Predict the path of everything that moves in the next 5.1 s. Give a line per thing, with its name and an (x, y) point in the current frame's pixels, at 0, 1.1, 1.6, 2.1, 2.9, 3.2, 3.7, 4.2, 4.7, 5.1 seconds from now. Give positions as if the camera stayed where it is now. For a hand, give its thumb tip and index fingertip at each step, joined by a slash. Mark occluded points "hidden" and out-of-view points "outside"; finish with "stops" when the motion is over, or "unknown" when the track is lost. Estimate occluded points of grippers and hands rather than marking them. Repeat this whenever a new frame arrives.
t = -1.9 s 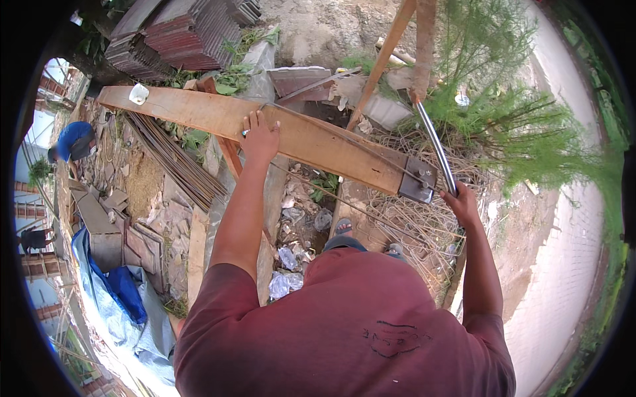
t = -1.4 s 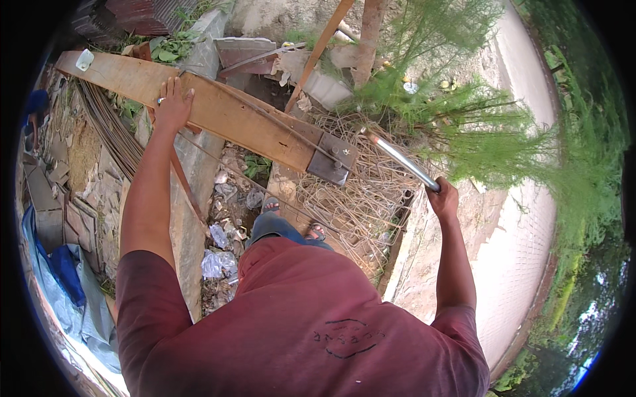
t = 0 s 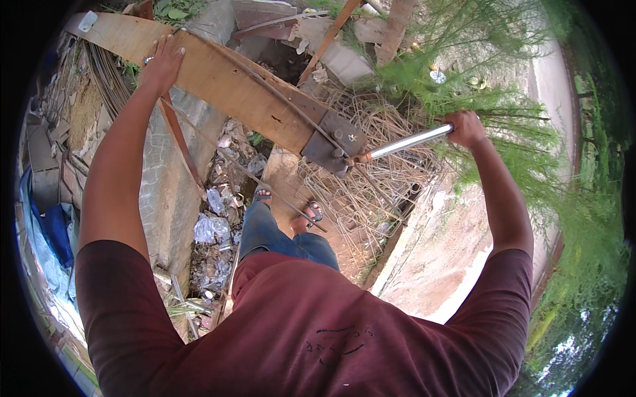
chrome-handled rebar bending tool: (405, 143) (391, 210) (378, 204) (367, 209) (370, 197) (353, 163) (338, 194) (351, 165) (362, 173) (451, 150)
bent rebar stirrup: (268, 86) (275, 75) (279, 74) (280, 73) (282, 71) (281, 71) (279, 71) (281, 66) (272, 64) (243, 74)
left hand: (181, 50)/(168, 35) (192, 48)/(179, 32) (191, 48)/(182, 29) unknown
right hand: (451, 127)/(450, 126) (405, 258)/(406, 264) (406, 255)/(407, 255) (387, 269)/(388, 266) (376, 244)/(382, 249) (330, 216)/(334, 214) (294, 236)/(296, 238) (318, 219)/(324, 220) (325, 223)/(331, 224) (388, 202)/(390, 204)

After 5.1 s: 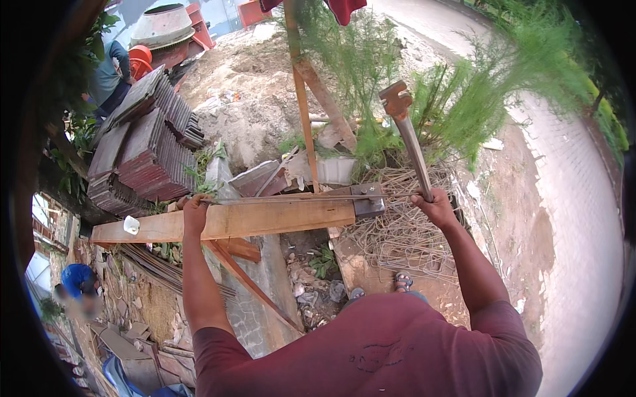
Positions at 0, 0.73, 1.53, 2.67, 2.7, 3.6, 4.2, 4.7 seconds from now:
chrome-handled rebar bending tool: (412, 147) (390, 154) (403, 165) (415, 169) (412, 163) (407, 174) (426, 235) (418, 222)
bent rebar stirrup: (298, 198) (308, 202) (310, 200) (314, 216) (315, 218) (307, 217) (309, 203) (307, 201)
left hand: (209, 197)/(209, 194) (232, 212)/(229, 217) (232, 210)/(229, 211) (222, 217)/(213, 223) (222, 218)/(212, 224) (221, 212)/(213, 222) (227, 209)/(218, 211) (227, 207)/(219, 206)
right hand: (415, 199)/(419, 200) (394, 195)/(399, 202) (398, 196)/(403, 204) (412, 135)/(419, 131) (408, 133)/(414, 129) (418, 142)/(416, 141) (456, 252)/(458, 252) (448, 234)/(450, 235)

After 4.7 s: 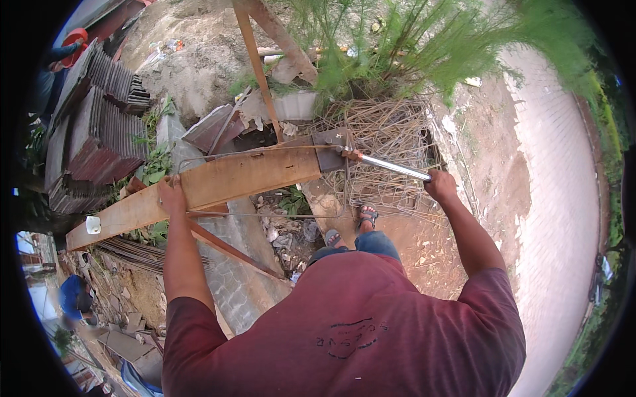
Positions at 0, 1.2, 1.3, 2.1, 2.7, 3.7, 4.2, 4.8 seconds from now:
chrome-handled rebar bending tool: (393, 167) (426, 149) (422, 153) (412, 200) (418, 187) (285, 145) (298, 124) (378, 149)
bent rebar stirrup: (263, 151) (269, 150) (266, 154) (266, 162) (281, 184) (269, 202) (279, 209) (280, 206)
left hand: (176, 178)/(168, 179) (266, 213)/(261, 196) (267, 211)/(259, 199) (254, 181)/(255, 184) (282, 212)/(285, 216) (278, 227)/(278, 230) (279, 221)/(280, 227) (281, 221)/(284, 227)
right hand: (428, 181)/(430, 182) (428, 181)/(433, 190) (422, 189)/(427, 198) (417, 235)/(421, 240) (431, 216)/(438, 218) (339, 149)/(337, 144) (349, 147)/(352, 143) (414, 166)/(423, 161)

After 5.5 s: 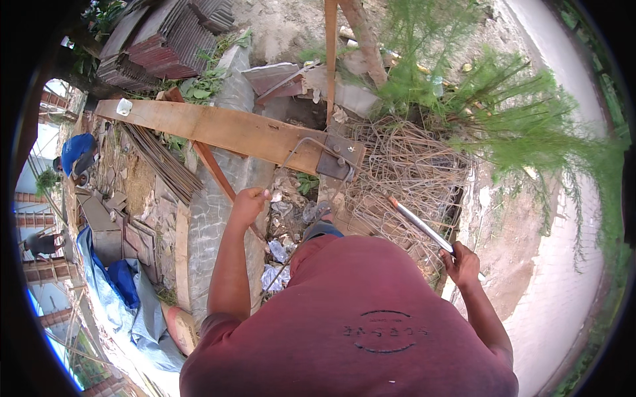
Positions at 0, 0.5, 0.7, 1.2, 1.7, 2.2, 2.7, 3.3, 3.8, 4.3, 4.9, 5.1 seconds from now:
chrome-handled rebar bending tool: (429, 231) (435, 221) (410, 204) (411, 196) (414, 141) (420, 143) (425, 149) (421, 146) (414, 141) (412, 192) (419, 215) (445, 248)
bent rebar stirrup: (275, 181) (272, 178) (272, 177) (274, 174) (277, 182) (279, 182) (276, 181) (278, 182) (271, 175) (275, 168) (283, 168) (284, 192)
left hand: (267, 192)/(268, 198) (264, 190)/(265, 195) (265, 189)/(266, 195) (267, 188)/(268, 196) (269, 192)/(271, 198) (271, 193)/(272, 200) (268, 191)/(270, 200) (269, 192)/(270, 201) (265, 183)/(266, 191) (274, 174)/(276, 184) (280, 175)/(282, 185) (279, 205)/(284, 210)
right hand: (441, 251)/(454, 253) (446, 242)/(459, 245) (429, 233)/(438, 240) (438, 216)/(449, 216) (440, 138)/(443, 132) (438, 131)/(444, 130) (442, 135)/(449, 134) (434, 126)/(439, 125) (446, 136)/(448, 135) (436, 224)/(449, 228) (401, 264)/(407, 271) (409, 285)/(411, 289)

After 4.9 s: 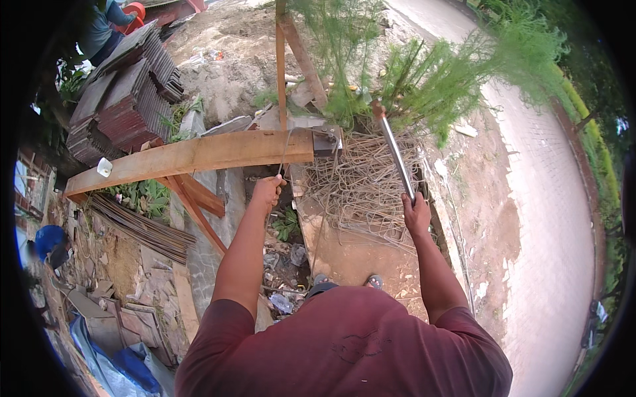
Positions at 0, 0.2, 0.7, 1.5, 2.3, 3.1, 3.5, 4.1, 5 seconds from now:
chrome-handled rebar bending tool: (396, 155) (428, 173) (384, 196) (439, 307) (430, 266) (237, 146) (237, 143) (249, 133) (234, 144)
bent rebar stirrup: (280, 171) (293, 178) (327, 162) (402, 206) (404, 213) hidden hidden hidden hidden
straight rebar rod: hidden hidden hidden hidden hidden hidden hidden (174, 244) (194, 221)
left hand: (280, 176)/(284, 185) (293, 187)/(297, 193) (327, 178)/(330, 183) (383, 214)/(378, 213) (363, 239)/(358, 237) (309, 296)/(308, 299) (250, 266)/(252, 270) (204, 242)/(205, 247) (241, 233)/(246, 229)
right hand: (405, 196)/(412, 204) (421, 216)/(424, 224) (404, 238)/(409, 233) (437, 322)/(439, 325) (434, 282)/(435, 286) (276, 151)/(277, 141) (263, 145)/(266, 136) (265, 144)/(270, 133) (262, 146)/(265, 138)

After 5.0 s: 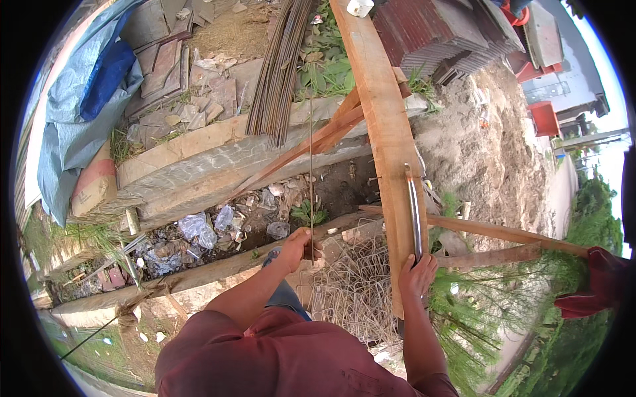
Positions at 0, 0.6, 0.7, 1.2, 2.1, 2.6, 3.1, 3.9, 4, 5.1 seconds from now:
chrome-handled rebar bending tool: (414, 216) (418, 234) (409, 260) (381, 332) (436, 353) (423, 367) (413, 376) (410, 379) (410, 378) (431, 368)
straight rebar rod: (311, 159) (309, 206) (294, 227) (367, 267) (386, 305) (424, 299) (416, 301) (406, 299) (405, 300) (402, 316)
left hand: (307, 231)/(312, 233) (310, 279)/(312, 285) (301, 296)/(303, 302) (335, 333)/(334, 339) (359, 352)/(358, 343) (358, 344)/(355, 335) (404, 299)/(404, 285) (414, 267)/(413, 249) stops
right hand: (413, 258)/(422, 258) (411, 269)/(414, 273) (399, 297)/(402, 299) (363, 353)/(366, 354) (417, 368)/(418, 368) (400, 380)/(402, 381) (394, 389)/(394, 392) (392, 391)/(391, 393) (392, 391)/(390, 393) (415, 389)/(416, 391)

